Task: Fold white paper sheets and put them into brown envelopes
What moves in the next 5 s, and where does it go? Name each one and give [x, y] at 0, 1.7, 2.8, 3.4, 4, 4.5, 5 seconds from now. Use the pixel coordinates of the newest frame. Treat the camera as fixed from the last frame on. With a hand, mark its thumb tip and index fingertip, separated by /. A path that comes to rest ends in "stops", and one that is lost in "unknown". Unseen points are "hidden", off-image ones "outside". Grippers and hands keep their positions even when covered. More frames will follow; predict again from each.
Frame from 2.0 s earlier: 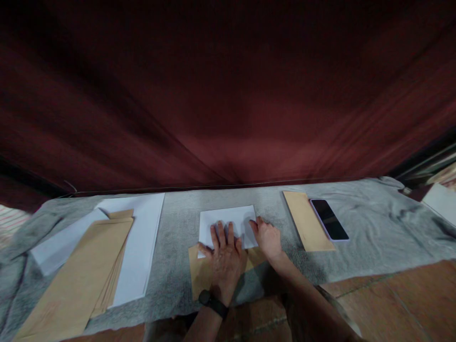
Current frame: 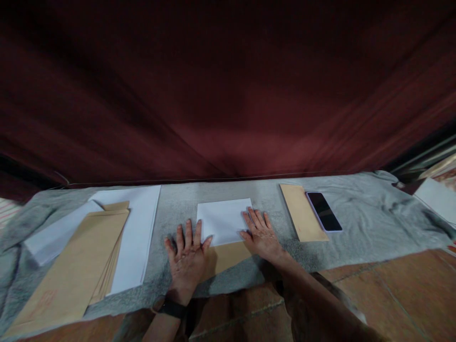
folded white paper sheet: [225, 222] [222, 236] [225, 233] [225, 231] [226, 231] [228, 235] [228, 229]
left hand: [206, 239]/[200, 223] [204, 229]/[207, 214] [213, 260]/[220, 249] [213, 243]/[215, 242] [209, 245]/[211, 250] [208, 245]/[207, 254] [213, 251]/[217, 247]
right hand: [242, 234]/[244, 214] [250, 216]/[242, 222] [247, 239]/[241, 240] [246, 238]/[246, 240] [248, 234]/[248, 238] [248, 234]/[246, 238] [253, 235]/[248, 238]

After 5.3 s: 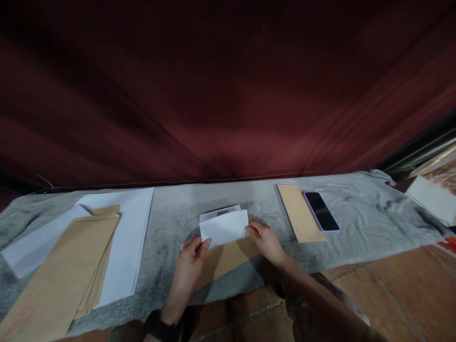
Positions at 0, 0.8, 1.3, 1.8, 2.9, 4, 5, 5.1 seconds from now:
folded white paper sheet: [224, 227] [224, 231] [220, 237] [217, 247] [225, 236] [226, 223] stops
left hand: [210, 241]/[212, 242] [217, 255]/[218, 245] [200, 237]/[198, 227] [201, 245]/[200, 227] [204, 252]/[210, 248] [209, 233]/[205, 243] stops
right hand: [248, 228]/[245, 232] [249, 238]/[243, 237] [242, 258]/[228, 246] [228, 277]/[216, 256] [250, 246]/[235, 240] [248, 231]/[248, 239] stops

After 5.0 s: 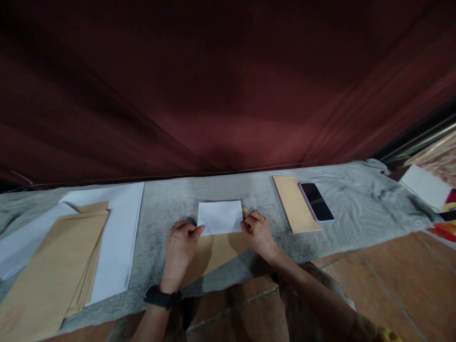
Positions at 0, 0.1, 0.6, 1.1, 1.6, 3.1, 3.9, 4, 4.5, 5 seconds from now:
right hand: [243, 224]/[244, 230] [243, 224]/[244, 231] [244, 224]/[244, 231] [243, 224]/[245, 232] [243, 225]/[244, 230] [245, 230]/[230, 219] [238, 230]/[229, 220] stops

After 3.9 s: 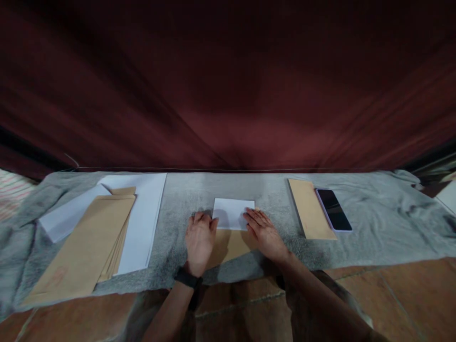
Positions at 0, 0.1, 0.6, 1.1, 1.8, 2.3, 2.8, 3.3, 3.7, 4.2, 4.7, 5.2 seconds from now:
left hand: [214, 220]/[212, 226] [214, 220]/[211, 226] [214, 219]/[210, 224] [215, 217]/[210, 221] [217, 217]/[211, 215] [248, 241]/[244, 218] [246, 242]/[245, 220] [233, 240]/[225, 218] [227, 240]/[218, 218] [226, 240]/[218, 217] [219, 231]/[221, 219] [220, 235]/[232, 225]
right hand: [250, 227]/[242, 216] [250, 226]/[242, 216] [250, 227]/[243, 214] [249, 228]/[243, 214] [249, 228]/[243, 214] [249, 229]/[243, 213] [249, 229]/[245, 212] [254, 229]/[248, 212] [254, 227]/[250, 212] [239, 227]/[245, 207] [238, 231]/[243, 211] [241, 231]/[241, 215]

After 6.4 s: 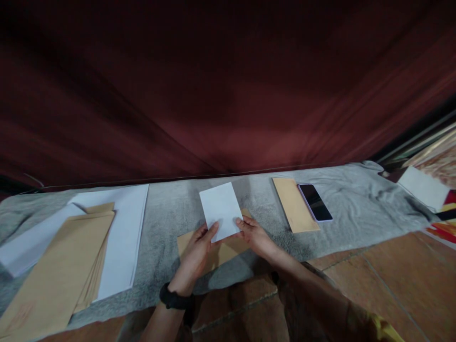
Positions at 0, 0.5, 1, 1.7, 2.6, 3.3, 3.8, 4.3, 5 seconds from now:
folded white paper sheet: [222, 212] [225, 209] [236, 220] [239, 232] [250, 223] [274, 222] [273, 225] [273, 229] [244, 210]
left hand: [220, 225]/[222, 222] [210, 229]/[214, 219] [206, 240]/[218, 216] [219, 225]/[216, 226] [236, 232]/[234, 236] [232, 254]/[230, 219] [234, 259]/[235, 222] [243, 229]/[243, 218] [226, 219]/[228, 224]
right hand: [235, 219]/[230, 223] [245, 210]/[237, 211] [246, 216]/[244, 214] [249, 217]/[245, 217] [257, 207]/[256, 211] [277, 205]/[280, 210] [274, 207]/[280, 213] [276, 208]/[274, 213] [253, 224]/[248, 224]

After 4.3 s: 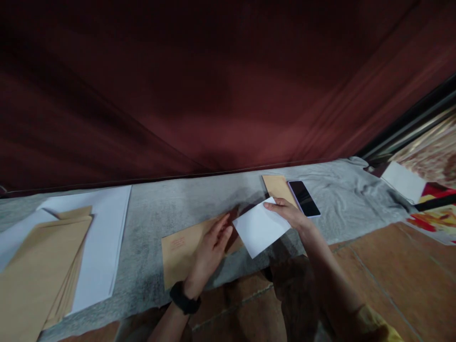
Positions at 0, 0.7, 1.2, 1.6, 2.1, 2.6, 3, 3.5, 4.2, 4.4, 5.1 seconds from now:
folded white paper sheet: [261, 227] [232, 210] [233, 212] [240, 219] [258, 207] [259, 212] [255, 212] stops
left hand: [231, 229]/[232, 217] [212, 220]/[216, 224] [219, 228]/[220, 234] [227, 233]/[226, 240] [229, 250]/[217, 218] [228, 251]/[219, 218] stops
right hand: [264, 206]/[263, 212] [240, 223]/[236, 223] [234, 231]/[231, 229] [241, 227]/[240, 225] [257, 216]/[257, 214] [259, 221]/[259, 222] [252, 221]/[252, 219] [249, 219]/[251, 220] [252, 225]/[257, 229] [250, 224]/[256, 229] [246, 229]/[251, 230]

